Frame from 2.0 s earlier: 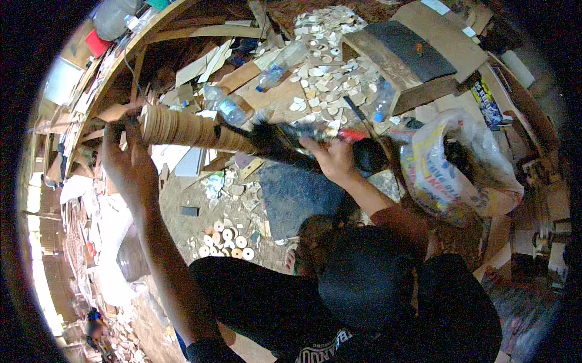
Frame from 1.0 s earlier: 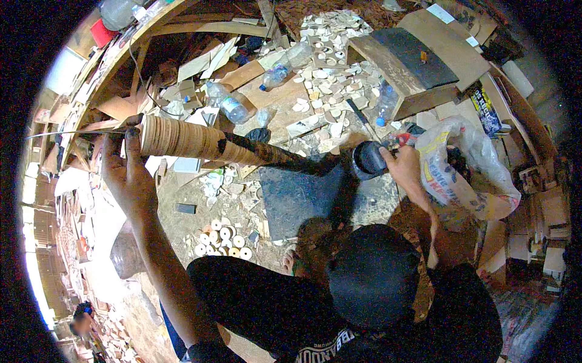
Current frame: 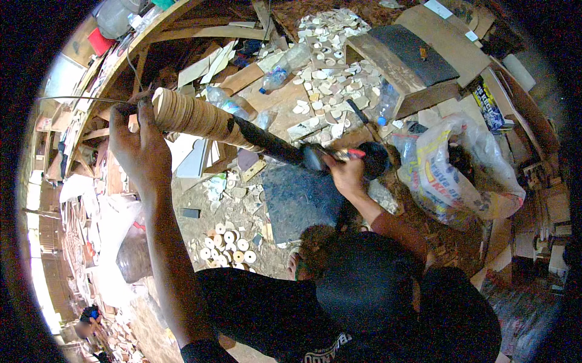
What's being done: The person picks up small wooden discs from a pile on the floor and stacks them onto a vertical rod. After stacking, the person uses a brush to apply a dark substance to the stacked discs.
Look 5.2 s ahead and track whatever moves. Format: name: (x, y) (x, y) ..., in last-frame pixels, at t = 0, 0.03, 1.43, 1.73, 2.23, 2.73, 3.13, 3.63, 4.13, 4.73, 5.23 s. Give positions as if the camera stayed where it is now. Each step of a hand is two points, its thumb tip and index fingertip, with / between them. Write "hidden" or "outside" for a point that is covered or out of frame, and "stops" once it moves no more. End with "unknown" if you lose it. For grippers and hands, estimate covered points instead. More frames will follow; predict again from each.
stack of wooden discs on a metal rod: (235, 131) (237, 131) (222, 138) (226, 141) (240, 126) (248, 116) (241, 110) (239, 118) (237, 113) stops
wide paintbrush with red-tipped handle: (331, 156) (325, 150) (308, 160) (291, 118) (312, 123) (317, 123) (322, 154) (316, 158) (319, 160) (295, 122) (289, 128)
left hand: (143, 98)/(146, 95) (144, 98)/(147, 95) (149, 113)/(150, 95) (148, 94)/(153, 93) (168, 59)/(164, 67) (173, 48)/(168, 60) (181, 47)/(177, 53) (170, 59)/(163, 68) (163, 66)/(155, 73) (160, 67)/(151, 73) (158, 71)/(148, 81)
right hand: (316, 148)/(322, 143) (314, 148)/(321, 143) (296, 164)/(299, 150) (288, 132)/(287, 119) (313, 136)/(312, 123) (305, 130)/(306, 113) (318, 158)/(322, 147) (314, 164)/(316, 151) (303, 159)/(305, 146) (296, 137)/(298, 124) (293, 142)/(294, 130)

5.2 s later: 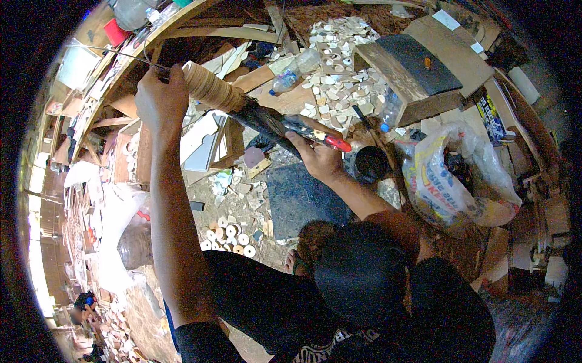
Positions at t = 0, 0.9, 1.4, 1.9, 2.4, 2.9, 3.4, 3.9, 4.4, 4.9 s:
stack of wooden discs on a metal rod: (248, 111) (253, 108) (252, 112) (246, 119) (248, 116) (244, 113) (247, 116) (256, 111) (262, 113) (277, 104)
wide paintbrush with red-tipped handle: (295, 128) (317, 123) (314, 116) (307, 116) (308, 113) (318, 141) (331, 124) (332, 95) (336, 110) (340, 112)
left hand: (178, 65)/(167, 75) (198, 54)/(191, 54) (199, 55)/(197, 52) (192, 65)/(198, 60) (192, 60)/(199, 56) (187, 60)/(194, 59) (187, 63)/(192, 58) (196, 62)/(199, 58) (211, 51)/(205, 49) (236, 34)/(227, 33)
right hand: (298, 141)/(299, 130) (305, 128)/(311, 114) (300, 128)/(306, 112) (301, 131)/(305, 115) (309, 135)/(312, 119) (305, 145)/(307, 133) (330, 123)/(331, 121) (333, 99)/(333, 101) (333, 107)/(337, 109) (347, 116)/(348, 109)

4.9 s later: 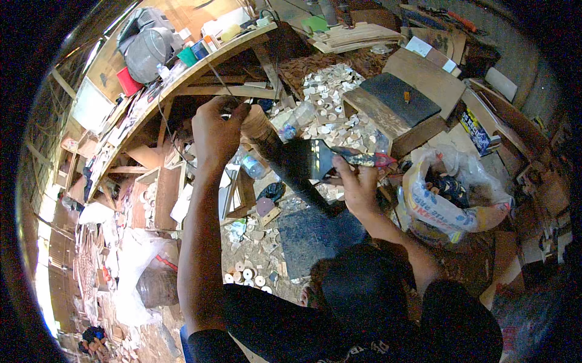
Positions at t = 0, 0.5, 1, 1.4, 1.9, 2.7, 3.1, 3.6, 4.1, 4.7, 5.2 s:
stack of wooden discs on a metal rod: (280, 160) (283, 157) (286, 155) (274, 161) (253, 181) (242, 196) (255, 170) (273, 170) (278, 166) (280, 185) (273, 182)
wide paintbrush with red-tipped handle: (331, 160) (346, 162) (330, 156) (315, 171) (330, 203) (287, 197) (337, 203) (377, 185) (371, 187) (386, 181) (325, 156)
left hand: (244, 105)/(237, 103) (240, 105)/(231, 105) (242, 98)/(231, 91) (225, 109)/(212, 104) (187, 142)/(176, 143) (176, 168)/(169, 173) (196, 136)/(192, 137) (207, 121)/(213, 116) (223, 115)/(226, 112) (231, 124)/(230, 119) (229, 115)/(226, 113)
right hand: (337, 162)/(338, 156) (341, 156)/(346, 149) (332, 171)/(333, 165) (314, 172)/(318, 168) (328, 207)/(331, 204) (280, 200)/(282, 194) (334, 202)/(337, 201) (372, 181)/(384, 184) (366, 185)/(377, 186) (383, 175)/(384, 178) (333, 152)/(337, 140)

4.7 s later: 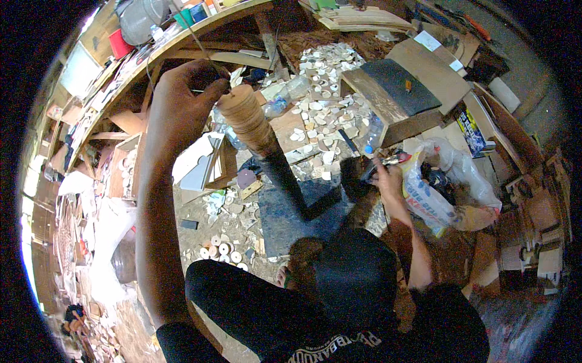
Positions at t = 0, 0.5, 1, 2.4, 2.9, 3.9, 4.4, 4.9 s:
stack of wooden discs on a metal rod: (270, 156) (263, 152) (254, 153) (248, 149) (252, 149) (248, 153) (242, 151) (253, 148)
wide paintbrush with red-tipped handle: (377, 166) (320, 130) (309, 137) (313, 137) (309, 112) (284, 135) (301, 119) (306, 127)
left hand: (223, 83)/(223, 77) (222, 72)/(218, 70) (211, 77)/(207, 76) (213, 70)/(208, 61) (217, 62)/(209, 61) (204, 71)/(201, 67) (209, 72)/(204, 68) (211, 70)/(209, 63)
right hand: (375, 159)/(376, 162) (330, 127)/(335, 115) (314, 132)/(314, 129) (307, 139)/(311, 125) (306, 132)/(314, 111) (283, 145)/(286, 126) (298, 139)/(302, 118) (298, 137)/(302, 119)

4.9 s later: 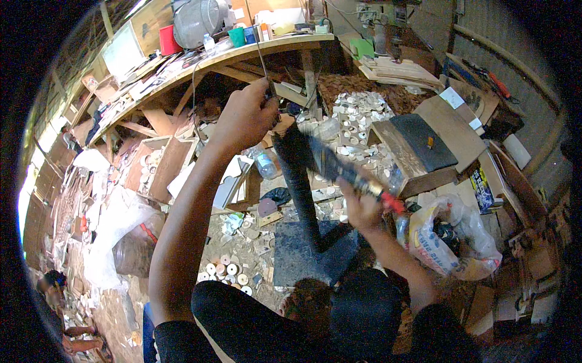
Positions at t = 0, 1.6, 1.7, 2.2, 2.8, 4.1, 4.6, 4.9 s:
wide paintbrush with red-tipped handle: (346, 172) (356, 154) (355, 155) (352, 179) (341, 209) (353, 156) (362, 136) (363, 139)
left hand: (274, 100)/(272, 93) (280, 103)/(279, 94) (280, 103)/(278, 95) (279, 99)/(273, 88) (281, 99)/(275, 89) (266, 108)/(263, 104) stops
right hand: (339, 181)/(344, 165) (351, 177)/(358, 160) (351, 177)/(357, 161) (342, 192)/(348, 177) (336, 211)/(342, 198) (351, 157)/(351, 149) (361, 139)/(361, 139) (365, 138)/(361, 137)

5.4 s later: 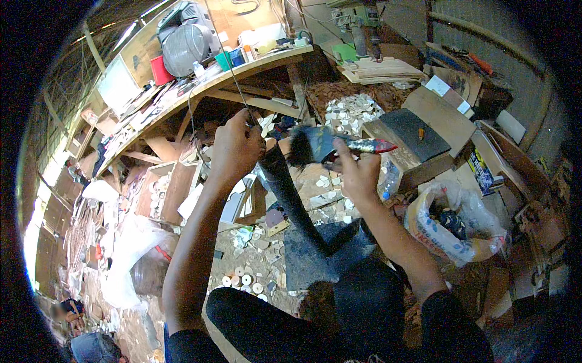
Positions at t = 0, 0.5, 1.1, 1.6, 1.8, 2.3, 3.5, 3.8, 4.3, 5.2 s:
wide paintbrush with red-tipped handle: (337, 146) (323, 162) (332, 146) (318, 175) (341, 145) (341, 144) (342, 165) (336, 170) (336, 166) (336, 164)
left hand: (254, 128)/(251, 124) (250, 127)/(246, 126) (250, 131)/(250, 131) (252, 129)/(248, 129) (256, 128)/(252, 127) (263, 124)/(261, 120) (267, 123)/(261, 120) (263, 122)/(259, 118) (252, 127)/(252, 122) (249, 128)/(246, 122)
right hand: (339, 148)/(340, 146) (329, 155)/(329, 152) (337, 145)/(335, 145) (318, 175)/(319, 166) (338, 148)/(339, 143) (343, 145)/(345, 139) (350, 164)/(352, 158) (350, 173)/(350, 166) (334, 171)/(336, 163) (333, 172)/(334, 164)

